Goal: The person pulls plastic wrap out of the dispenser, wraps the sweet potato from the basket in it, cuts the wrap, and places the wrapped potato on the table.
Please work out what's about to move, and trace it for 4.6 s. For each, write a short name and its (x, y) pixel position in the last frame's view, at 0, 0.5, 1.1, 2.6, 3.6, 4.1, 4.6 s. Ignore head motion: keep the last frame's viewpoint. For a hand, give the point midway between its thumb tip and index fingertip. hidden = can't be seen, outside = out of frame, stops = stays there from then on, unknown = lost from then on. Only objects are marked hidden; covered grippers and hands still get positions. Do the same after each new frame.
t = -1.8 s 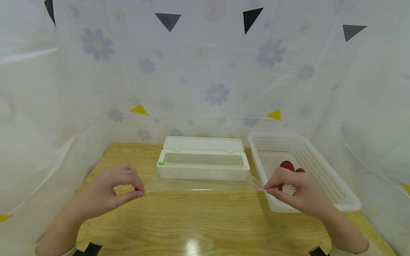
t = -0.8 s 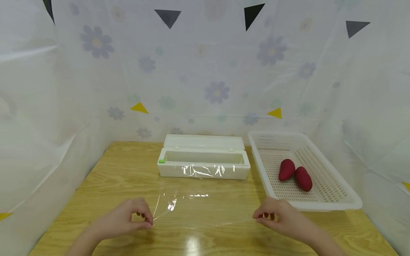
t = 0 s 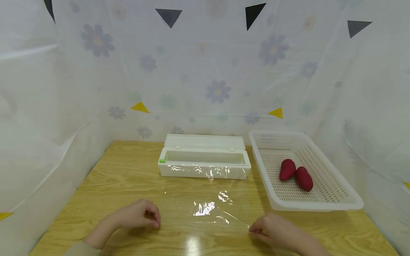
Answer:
long red sweet potato: (304, 178) (304, 178) (304, 178) (304, 180) (303, 187) (307, 185) (306, 174)
right hand: (253, 236) (264, 228) (289, 174) (302, 177) (299, 182) (302, 181) (301, 169)

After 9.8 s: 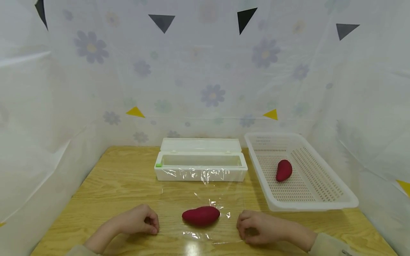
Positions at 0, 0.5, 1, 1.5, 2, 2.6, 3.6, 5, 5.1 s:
clear plastic wrap sheet: (201, 202) (201, 200) (201, 198) (200, 195) (199, 193) (199, 193) (198, 193) (201, 189) (201, 188)
long red sweet potato: (201, 216) (201, 216) (201, 212) (200, 209) (200, 204) (201, 206) (200, 205) (201, 201) (201, 200)
left hand: (159, 233) (158, 230) (158, 216) (162, 207) (163, 203) (164, 203) (166, 194) (199, 201) (199, 198)
right hand: (246, 240) (245, 227) (243, 212) (240, 206) (238, 201) (220, 194) (206, 199) stops

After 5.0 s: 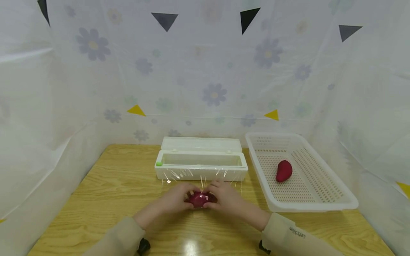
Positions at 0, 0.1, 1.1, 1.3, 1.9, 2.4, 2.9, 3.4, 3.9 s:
long red sweet potato: (201, 200) (201, 199) (201, 190) (200, 189) (200, 185) stops
left hand: (199, 200) (199, 197) (201, 190) (201, 188) (199, 183) (195, 180) (177, 160) (167, 158) (168, 158)
right hand: (205, 199) (205, 199) (206, 192) (206, 191) (207, 185) stops

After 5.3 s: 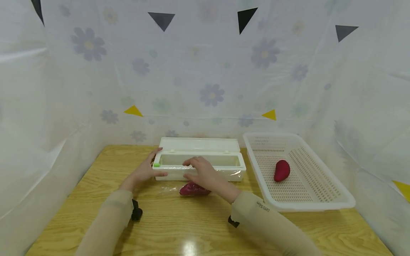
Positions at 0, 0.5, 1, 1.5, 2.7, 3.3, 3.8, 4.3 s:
green slide cutter: (156, 165) (156, 165) (156, 165) (157, 165) (172, 165) (176, 165) (190, 166) (198, 166)
right hand: (185, 171) (169, 162) (159, 163) (157, 165) (173, 166) (178, 166) (191, 166) (200, 167)

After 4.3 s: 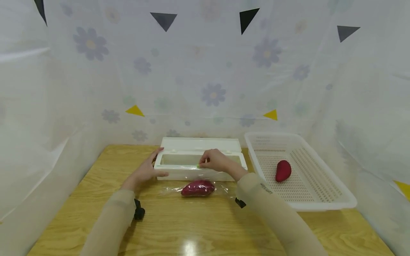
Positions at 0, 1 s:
green slide cutter: (199, 166) (218, 166)
right hand: (201, 167) (220, 167)

